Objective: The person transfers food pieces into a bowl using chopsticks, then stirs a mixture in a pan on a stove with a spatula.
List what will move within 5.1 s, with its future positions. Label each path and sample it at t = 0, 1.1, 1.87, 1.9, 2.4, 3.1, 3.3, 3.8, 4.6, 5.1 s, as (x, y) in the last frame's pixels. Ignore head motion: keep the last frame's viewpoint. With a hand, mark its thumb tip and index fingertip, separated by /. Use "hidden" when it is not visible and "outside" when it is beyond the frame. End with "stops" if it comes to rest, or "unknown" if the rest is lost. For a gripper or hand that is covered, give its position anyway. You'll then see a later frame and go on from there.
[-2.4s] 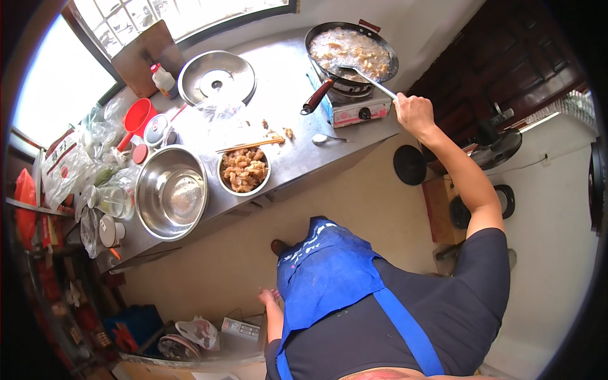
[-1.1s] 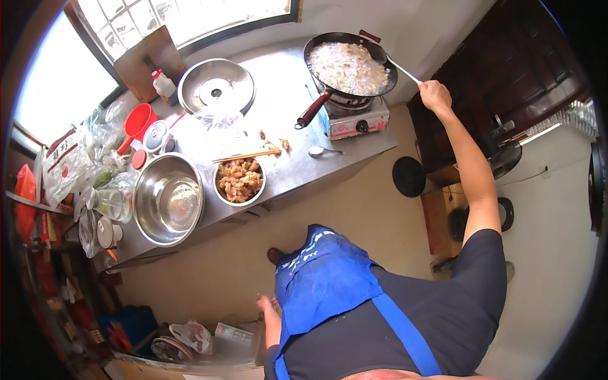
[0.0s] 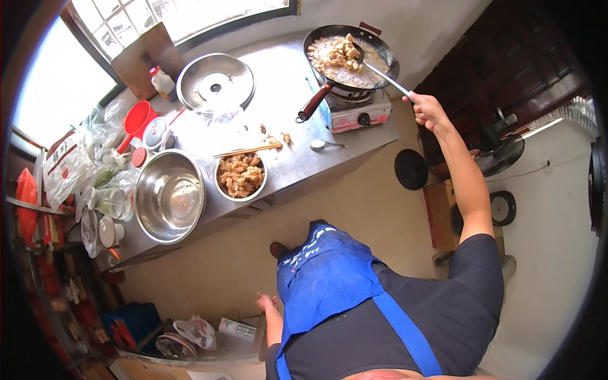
long metal spatula: (380, 73) (371, 66) (363, 78) (363, 77) (377, 62) (358, 51) (364, 59) (402, 67) (400, 77) (378, 70)
left hand: (258, 290)/(264, 296) (259, 285)/(269, 290) (259, 290)/(265, 294) (259, 290)/(266, 295) (259, 291)/(267, 295) (259, 288)/(267, 292) (262, 288)/(267, 296) (252, 279)/(260, 285) (260, 280)/(265, 288) (257, 286)/(263, 292)
right hand: (412, 93)/(407, 101) (426, 81)/(423, 93) (386, 97)/(393, 102) (386, 96)/(393, 101) (404, 78)/(409, 85) (391, 58)/(390, 56) (401, 66)/(399, 61) (443, 84)/(442, 77) (435, 90)/(435, 86) (406, 87)/(406, 86)

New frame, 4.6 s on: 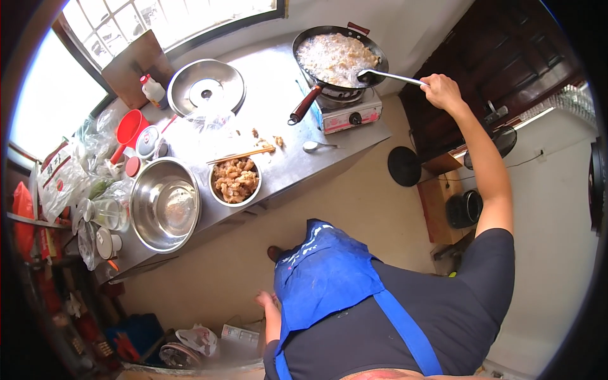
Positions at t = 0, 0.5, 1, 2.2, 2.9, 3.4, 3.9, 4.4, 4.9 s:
long metal spatula: (389, 75) (367, 69) (366, 56) (357, 60) (368, 65) (365, 70) (355, 83) (350, 88) (359, 92)
left hand: (259, 285)/(265, 292) (257, 291)/(263, 297) (259, 293)/(265, 300) (263, 293)/(269, 301) (256, 291)/(262, 295) (247, 284)/(251, 287) (245, 277)/(245, 279) (241, 208)/(239, 207) (239, 201)/(240, 203)
right hand: (425, 87)/(425, 83) (396, 85)/(396, 84) (400, 74)/(400, 79) (381, 73)/(377, 83) (404, 90)/(403, 92) (419, 91)/(419, 98) (397, 99)/(400, 101) (378, 109)/(384, 92) (351, 166)/(345, 160)

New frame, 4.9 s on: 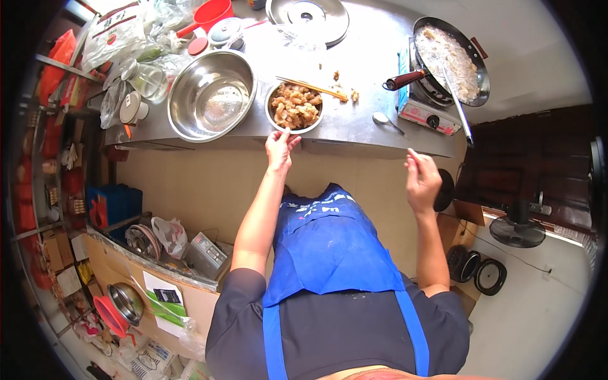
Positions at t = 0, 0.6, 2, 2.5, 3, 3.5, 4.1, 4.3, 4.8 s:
long metal spatula: (457, 103) (457, 103) (457, 103) (457, 103) (457, 103) (457, 103) (457, 103) (457, 103) (454, 90)
small steel bowl of meat pieces: (295, 106) (296, 112) (263, 191) (222, 303) (212, 331) (215, 333) (217, 331) (217, 331) hidden
pair of wooden chopsticks: (313, 88) (306, 89) (263, 157) (204, 292) (196, 328) (198, 332) (203, 323) (203, 323) hidden
left hand: (287, 128)/(286, 130) (285, 135)/(284, 136) (263, 211)/(262, 209) (239, 308)/(240, 309) (228, 333)/(231, 334) (233, 334)/(235, 335) (205, 331)/(202, 325) (195, 299)/(205, 285) (223, 224)/(234, 208)
right hand: (414, 160)/(412, 151) (327, 104)/(320, 91) (304, 162)/(284, 152) (225, 274)/(211, 275) (202, 312)/(196, 315) (205, 319)/(196, 317) (227, 262)/(214, 257) (319, 198)/(316, 188) (463, 118)/(465, 113)

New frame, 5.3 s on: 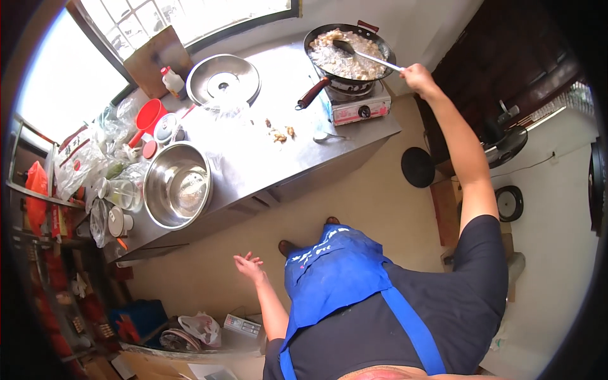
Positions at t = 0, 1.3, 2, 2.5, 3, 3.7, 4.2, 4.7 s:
long metal spatula: (371, 58) (371, 52) (374, 50) (359, 69) (363, 75) (371, 50) (400, 53) (381, 66)
left hand: (235, 257)/(240, 253) (269, 293)/(275, 297) (259, 283)/(264, 284) (259, 280)/(263, 280) (260, 284)/(266, 287) (260, 286)/(265, 288) (265, 280)/(266, 285) (255, 291)/(274, 291)
right hand: (400, 69)/(404, 78) (395, 57)/(399, 66) (417, 61)/(419, 63) (398, 76)/(403, 81) (385, 92)/(392, 91) (397, 60)/(402, 63) (424, 65)/(430, 74) (403, 76)/(401, 85)

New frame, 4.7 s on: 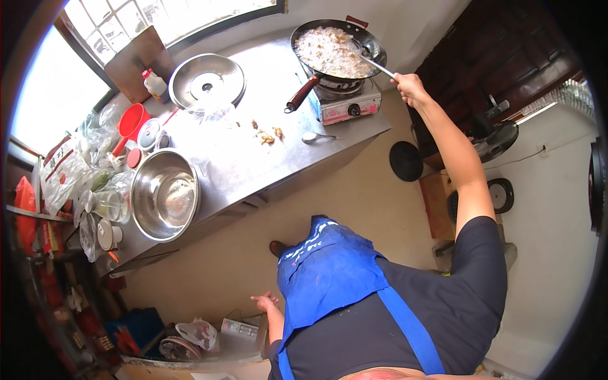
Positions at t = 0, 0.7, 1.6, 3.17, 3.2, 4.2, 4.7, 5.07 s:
long metal spatula: (374, 64) (366, 56) (355, 80) (391, 55) (390, 56) (351, 65) (357, 62) (360, 55)
right hand: (397, 74)/(395, 83) (398, 75)/(394, 82) (387, 99)/(392, 103) (413, 68)/(417, 74) (413, 69)/(417, 75) (378, 74)/(375, 83) (388, 78)/(389, 82) (396, 75)/(393, 82)

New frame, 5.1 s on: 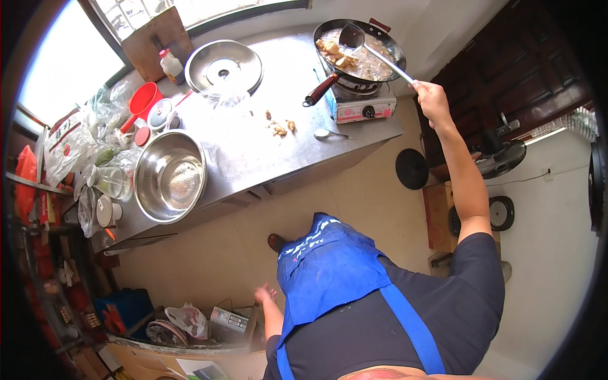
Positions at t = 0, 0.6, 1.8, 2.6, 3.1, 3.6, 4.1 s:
long metal spatula: (382, 58) (376, 65) (404, 52) (369, 53) (401, 59) (398, 77) (378, 74)
right hand: (416, 83)/(411, 88) (412, 87)/(413, 90) (425, 68)/(426, 72) (402, 75)/(403, 70) (446, 76)/(445, 73) (435, 90)/(437, 91) (401, 95)/(403, 91)

